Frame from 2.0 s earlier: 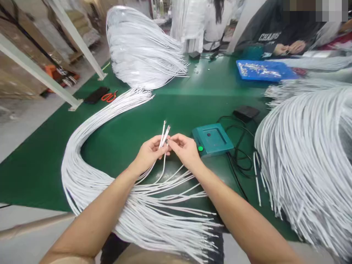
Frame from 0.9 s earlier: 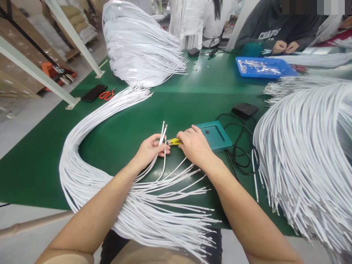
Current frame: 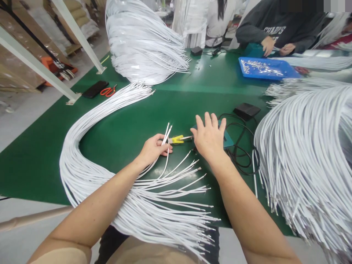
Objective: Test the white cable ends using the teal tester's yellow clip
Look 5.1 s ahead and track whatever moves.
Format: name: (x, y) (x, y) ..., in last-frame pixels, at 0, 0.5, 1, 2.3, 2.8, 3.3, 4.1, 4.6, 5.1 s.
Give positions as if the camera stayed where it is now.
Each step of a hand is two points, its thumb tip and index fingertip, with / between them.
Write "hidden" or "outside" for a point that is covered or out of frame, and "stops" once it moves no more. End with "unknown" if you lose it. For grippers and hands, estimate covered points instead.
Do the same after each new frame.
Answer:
left hand: (172, 145)/(168, 140) (167, 140)/(166, 135) (167, 139)/(168, 135) (171, 145)/(161, 145) (168, 142)/(163, 138) (168, 143)/(169, 134) (170, 144)/(168, 136) stops
right hand: (193, 128)/(196, 116) (167, 145)/(165, 143) (160, 163)/(165, 168) (170, 133)/(173, 144) (171, 132)/(170, 140) (170, 136)/(168, 142) (184, 139)/(181, 139) (185, 138)/(181, 141) (190, 129)/(192, 120)

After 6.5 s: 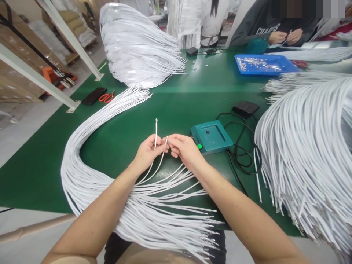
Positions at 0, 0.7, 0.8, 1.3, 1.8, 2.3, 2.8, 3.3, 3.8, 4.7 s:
few white cables: (159, 147) (161, 149) (161, 149) (162, 147) (161, 148) (162, 147) (161, 148) (158, 146) (168, 149) (164, 152)
left hand: (168, 146)/(158, 145) (168, 146)/(158, 147) (168, 145)/(160, 145) (167, 146)/(169, 137) (168, 148)/(166, 139) (169, 149)/(167, 141) (169, 149)/(166, 140) (166, 146)/(165, 142) (169, 151)/(172, 146) (168, 143)/(168, 146)
right hand: (168, 138)/(166, 142) (170, 134)/(166, 142) (169, 136)/(165, 140) (170, 141)/(169, 146) (183, 141)/(179, 141) (181, 140)/(181, 145) (189, 132)/(190, 122) (153, 175)/(157, 178) (172, 135)/(174, 137) (169, 137)/(169, 141)

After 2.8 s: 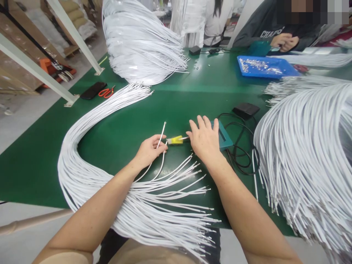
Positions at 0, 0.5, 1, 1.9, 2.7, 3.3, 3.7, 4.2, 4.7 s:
few white cables: (162, 146) (158, 144) (168, 147) (165, 149) (165, 152) (166, 150) (166, 151) stops
left hand: (169, 147)/(167, 139) (166, 144)/(165, 140) (170, 149)/(172, 144) (169, 141)/(169, 144) (170, 143)/(171, 146) (169, 143)/(172, 132) (168, 144)/(168, 135) (169, 147)/(168, 139) (170, 148)/(169, 139)
right hand: (190, 131)/(191, 121) (152, 173)/(156, 176) (173, 133)/(175, 135) (170, 135)/(170, 139) (172, 132)/(171, 140) (172, 137)/(170, 143) (181, 138)/(178, 139) (182, 140)/(178, 141) (191, 130)/(193, 119)

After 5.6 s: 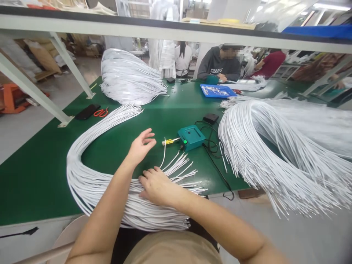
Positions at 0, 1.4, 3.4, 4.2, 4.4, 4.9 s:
long bundle of white cables: (92, 187) (96, 192) outside (54, 193) (74, 187) (92, 179)
left hand: (157, 141)/(151, 129) (78, 161)/(73, 162) unknown
right hand: (138, 194)/(143, 181) (138, 199)/(140, 181) (183, 261)/(113, 197) (128, 209)/(117, 190) (135, 176)/(123, 171) (119, 196)/(119, 171)

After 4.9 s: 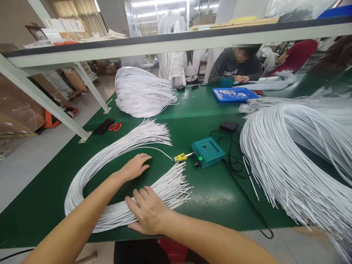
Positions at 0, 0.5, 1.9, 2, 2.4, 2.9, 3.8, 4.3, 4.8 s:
long bundle of white cables: (96, 213) (80, 196) (85, 213) (83, 212) (83, 213) (81, 213) (87, 211) (99, 191) (98, 187)
teal tester box: (207, 152) (207, 152) (207, 152) (207, 152) (207, 152) (207, 152) (204, 153) (212, 159) (198, 155)
left hand: (148, 164)/(151, 158) (152, 136)/(146, 132) (148, 208)/(139, 187) (148, 206)/(138, 187) (147, 205)/(138, 188) (146, 205)/(136, 188) (149, 203)/(138, 187) (160, 166)/(148, 163) (148, 170)/(143, 159)

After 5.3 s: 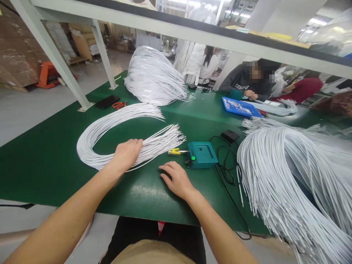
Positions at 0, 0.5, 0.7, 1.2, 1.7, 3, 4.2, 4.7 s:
small bunch of white cables: hidden hidden hidden (179, 146) (162, 150) (163, 156) (161, 154) (162, 153)
left hand: (139, 145)/(139, 148) (155, 150)/(155, 151) (155, 145)/(155, 146) (187, 153)/(180, 157) (172, 149)/(169, 150) (170, 156)/(163, 157) (170, 153)/(168, 147) (169, 153)/(168, 148)
right hand: (163, 175)/(159, 169) (162, 175)/(159, 173) (163, 175)/(159, 174) (167, 166)/(164, 166) (170, 143)/(169, 148) (171, 146)/(172, 155) (180, 151)/(179, 153) (182, 151)/(179, 153)

